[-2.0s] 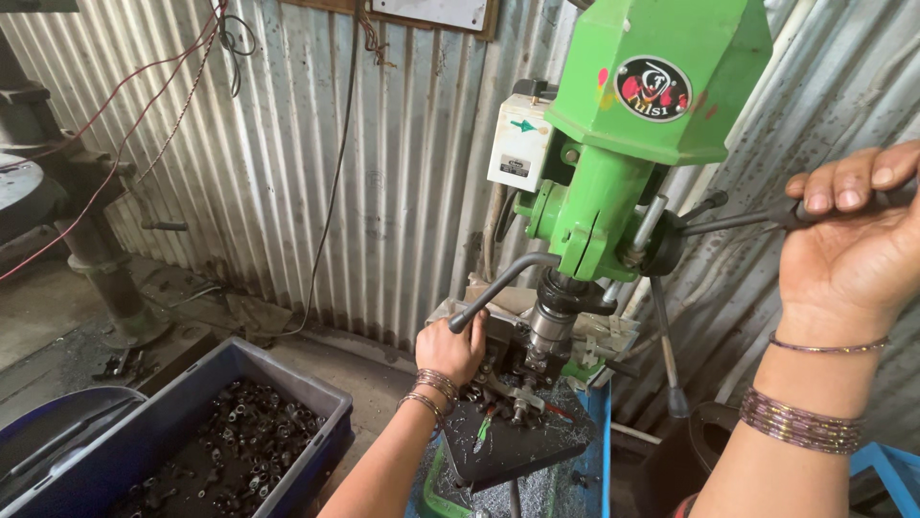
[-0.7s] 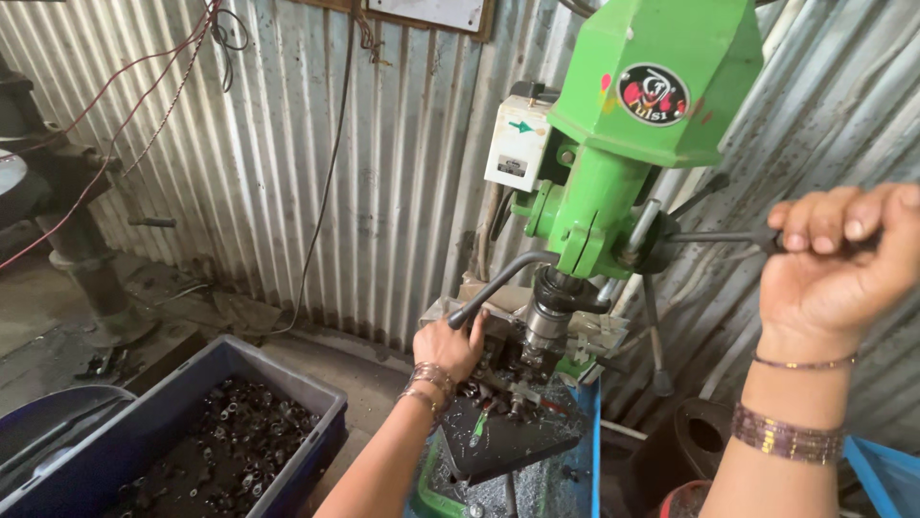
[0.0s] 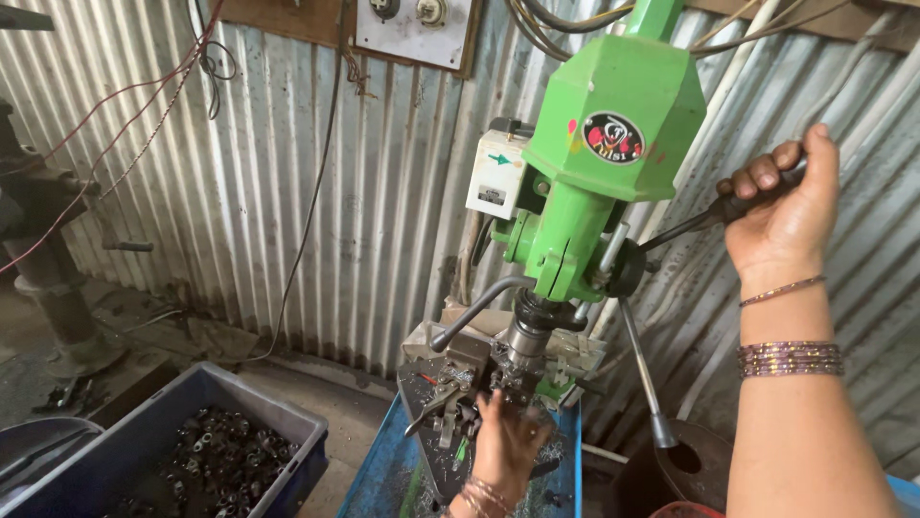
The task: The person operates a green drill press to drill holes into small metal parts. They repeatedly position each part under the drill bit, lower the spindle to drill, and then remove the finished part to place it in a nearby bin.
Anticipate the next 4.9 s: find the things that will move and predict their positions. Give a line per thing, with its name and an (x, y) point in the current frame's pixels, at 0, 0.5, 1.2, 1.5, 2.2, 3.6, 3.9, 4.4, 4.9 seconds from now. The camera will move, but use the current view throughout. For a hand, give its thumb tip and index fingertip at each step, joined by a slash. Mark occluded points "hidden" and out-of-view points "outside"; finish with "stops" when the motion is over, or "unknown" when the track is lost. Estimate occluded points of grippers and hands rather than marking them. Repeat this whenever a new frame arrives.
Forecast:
drill press feed lever with black grip: (723, 210) (724, 210) (726, 209) (727, 208) (728, 208) (733, 224) stops
metal toggle clamp with lever: (443, 403) (443, 403) (443, 403) (443, 403) (443, 403) (474, 400) stops
small dark metal part: (509, 399) (567, 490) hidden hidden hidden hidden hidden hidden hidden
small dark metal part: hidden hidden (487, 414) (522, 437) (509, 404) (514, 398) stops
left hand: (493, 396)/(495, 395) (527, 445)/(547, 452) (519, 465)/(517, 436) (532, 448)/(531, 436) (503, 402)/(508, 400) (465, 329)/(447, 354) stops
right hand: (823, 127)/(790, 170) (827, 131)/(789, 171) (829, 137)/(791, 170) (829, 136)/(792, 169) (830, 136)/(796, 173) (842, 166)/(801, 206) (844, 167)/(801, 200) (842, 174)/(797, 216) (844, 181)/(797, 223)

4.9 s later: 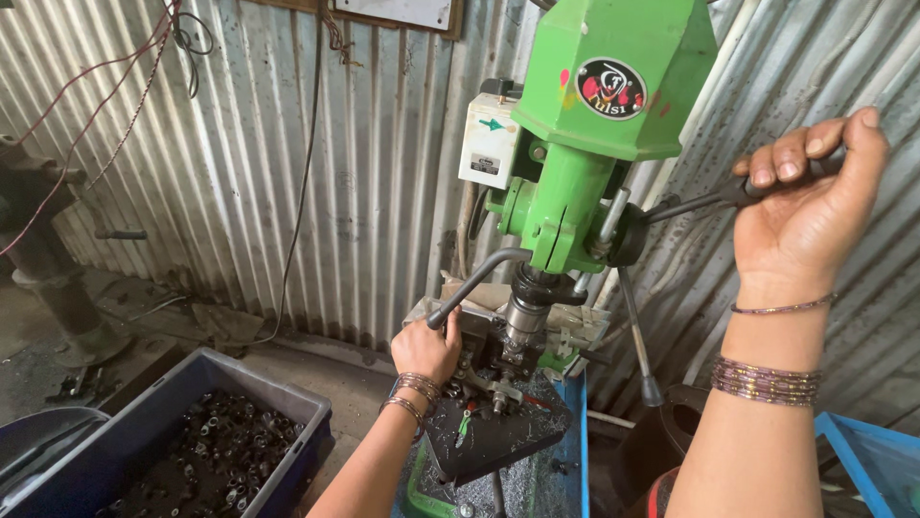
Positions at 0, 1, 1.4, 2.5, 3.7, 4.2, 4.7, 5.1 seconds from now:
drill press feed lever with black grip: (739, 193) (742, 198) (738, 201) (734, 207) (739, 161) stops
metal toggle clamp with lever: (470, 377) (469, 377) (469, 377) (467, 375) (442, 380) stops
small dark metal part: (513, 376) (513, 376) (513, 376) (513, 376) (508, 383) (624, 489) hidden hidden
small dark metal part: hidden hidden hidden hidden hidden hidden (484, 397) (478, 417)
left hand: (456, 307)/(443, 333) (456, 308)/(443, 334) (456, 309)/(442, 334) (455, 306)/(442, 331) (481, 373)/(507, 370) (536, 423)/(548, 415) (508, 447)/(495, 397) (493, 451)/(493, 417)
right hand: (868, 130)/(813, 181) (873, 141)/(814, 191) (873, 145)/(813, 196) (868, 158)/(810, 209) (846, 66)/(813, 113) (854, 69)/(816, 114) (855, 77)/(817, 118) (857, 73)/(818, 123)

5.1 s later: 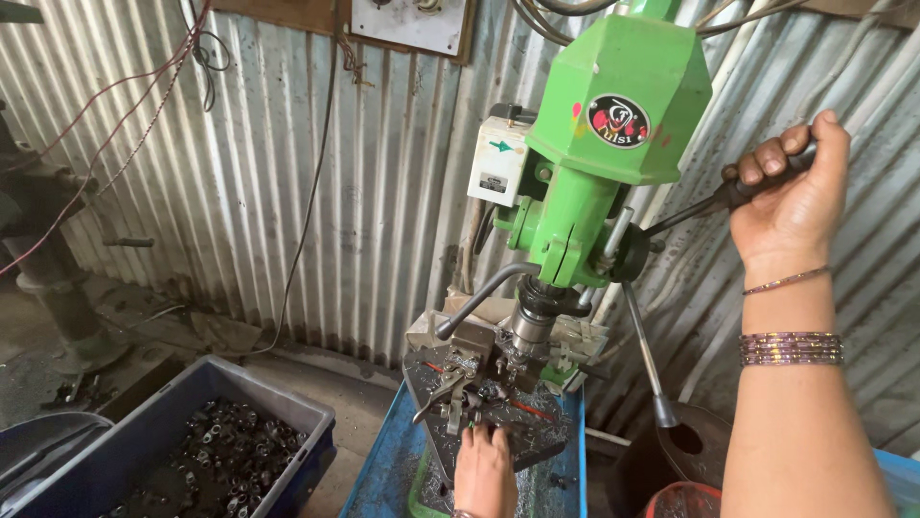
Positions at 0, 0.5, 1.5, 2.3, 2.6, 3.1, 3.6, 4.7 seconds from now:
metal toggle clamp with lever: (451, 387) (451, 387) (451, 387) (459, 388) (470, 384) stops
small dark metal part: (484, 424) (511, 393) (515, 386) stops
left hand: (499, 458)/(499, 426) (494, 382)/(510, 385) (503, 379)/(504, 372) (453, 339)/(427, 314) (464, 330)/(452, 316) (455, 330)/(439, 348) (465, 328)/(447, 347) (474, 338)/(466, 313)
right hand: (831, 114)/(799, 156) (832, 116)/(798, 156) (830, 121)/(799, 156) (832, 116)/(800, 156) (831, 127)/(799, 171) (832, 140)/(800, 183) stops

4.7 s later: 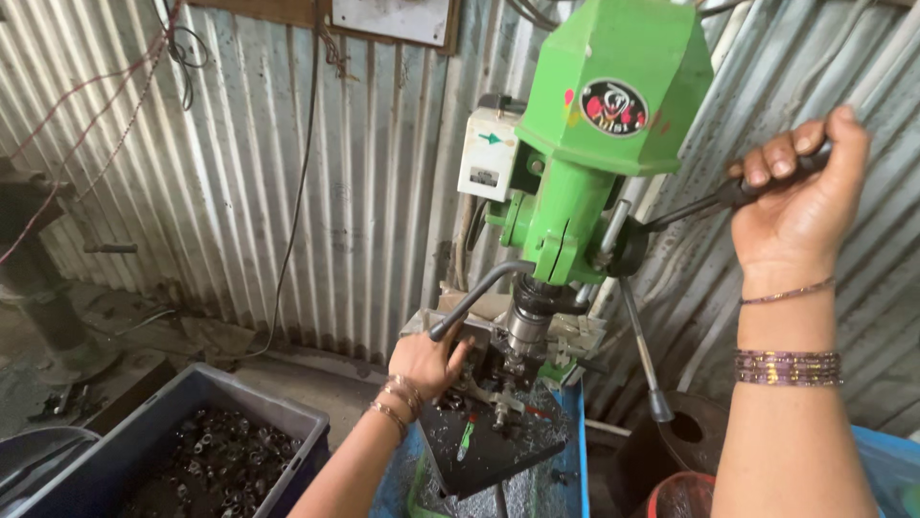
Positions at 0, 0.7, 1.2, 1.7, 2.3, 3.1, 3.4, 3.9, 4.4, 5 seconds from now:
drill press feed lever with black grip: (733, 193) (733, 195) (736, 195) (737, 193) (735, 193) (737, 199) (737, 203) (738, 204) stops
metal toggle clamp with lever: (469, 388) (462, 393) (446, 394) (445, 395) (472, 390) stops
left hand: (466, 340)/(457, 313) (455, 341)/(436, 342) (525, 425)/(506, 390) (487, 400)/(492, 380) (463, 340)/(461, 315) (461, 329)/(439, 350) (461, 330)/(440, 349) stops
right hand: (844, 122)/(807, 167) (844, 119)/(806, 159) (845, 113)/(808, 155) (848, 111)/(808, 153) (852, 111)/(808, 152) (858, 124)/(811, 162) (859, 133)/(809, 173) (859, 139)/(810, 177) (861, 146)/(811, 192) (867, 153)/(813, 202)

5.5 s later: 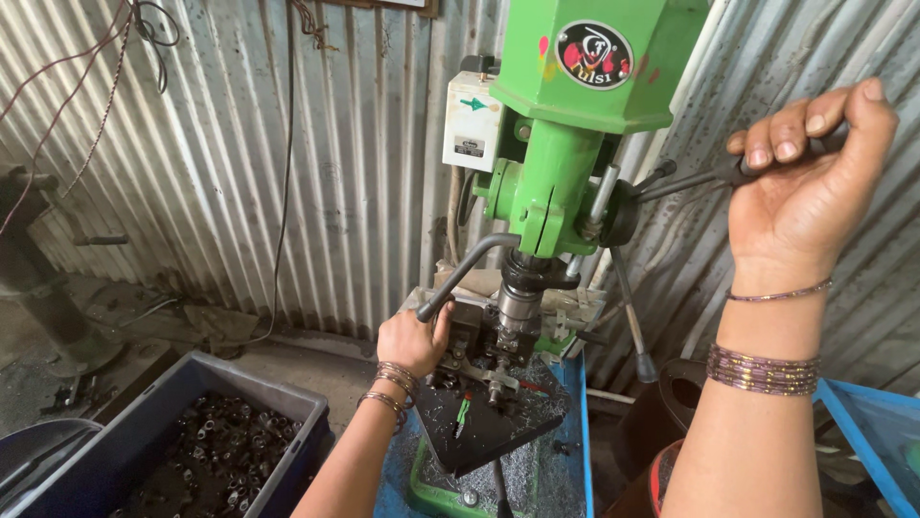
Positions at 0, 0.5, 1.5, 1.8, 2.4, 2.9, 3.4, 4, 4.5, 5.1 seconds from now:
drill press feed lever with black grip: (736, 171) (735, 173) (734, 180) (732, 189) (736, 137) (742, 127) (741, 133) (744, 141) (744, 142) (743, 133)
metal toggle clamp with lever: (466, 370) (466, 369) (466, 368) (466, 368) (443, 364) stops
small dark metal part: (507, 364) (507, 364) (507, 364) (507, 364) (507, 364) (507, 359) (634, 470) hidden hidden hidden
small dark metal part: hidden hidden hidden hidden hidden hidden hidden (487, 378) (509, 377) (500, 367)
left hand: (451, 306)/(430, 330) (452, 305)/(433, 326) (451, 304)/(432, 327) (451, 304)/(430, 329) (447, 356)/(425, 329) (479, 352)/(504, 339) (548, 407)/(561, 388) (508, 422)/(511, 401) (517, 379)/(519, 374) (501, 356)/(484, 348)
right hand: (867, 108)/(811, 164) (867, 121)/(812, 167) (869, 126)/(811, 179) (867, 146)/(808, 198) (853, 40)/(816, 96) (861, 16)/(820, 75) (861, 34)/(819, 88) (870, 50)/(826, 107) (872, 50)/(827, 108) (863, 35)/(825, 91)

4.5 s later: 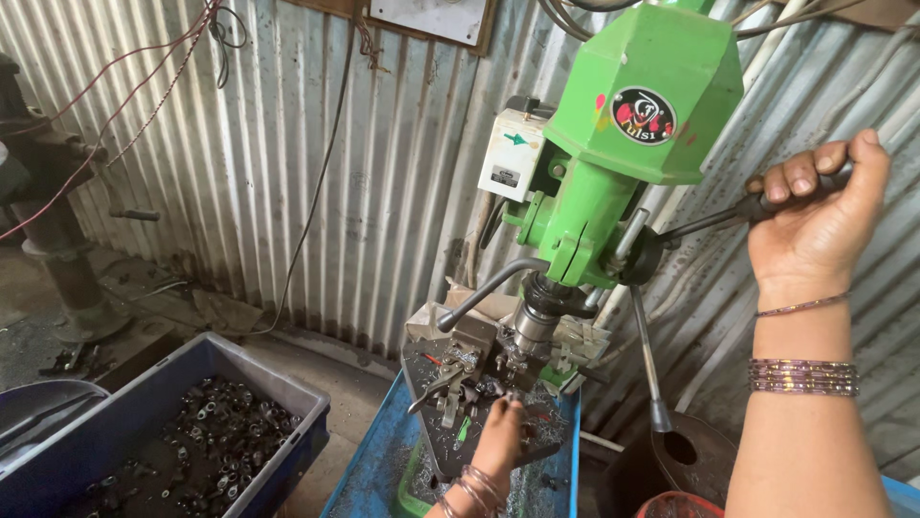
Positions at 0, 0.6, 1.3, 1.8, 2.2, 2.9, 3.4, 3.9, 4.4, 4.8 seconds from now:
metal toggle clamp with lever: (447, 381) (447, 381) (458, 375) (472, 382) stops
small dark metal part: (510, 400) (502, 389) (518, 382) stops
left hand: (519, 403)/(521, 399) (506, 378)/(490, 369) (476, 361)/(460, 342) (469, 322)/(449, 342) (471, 320)/(450, 343) (473, 319)/(451, 340) (472, 320)/(455, 334) (474, 321)/(451, 338) stops
right hand: (869, 144)/(828, 187) (863, 130)/(827, 173) (863, 130)/(827, 169) (865, 137)/(825, 180) (869, 149)/(831, 193) (872, 162)/(826, 206) (873, 169)/(823, 210) (872, 174)/(825, 214) (870, 179)/(825, 216) (870, 191)/(825, 222)

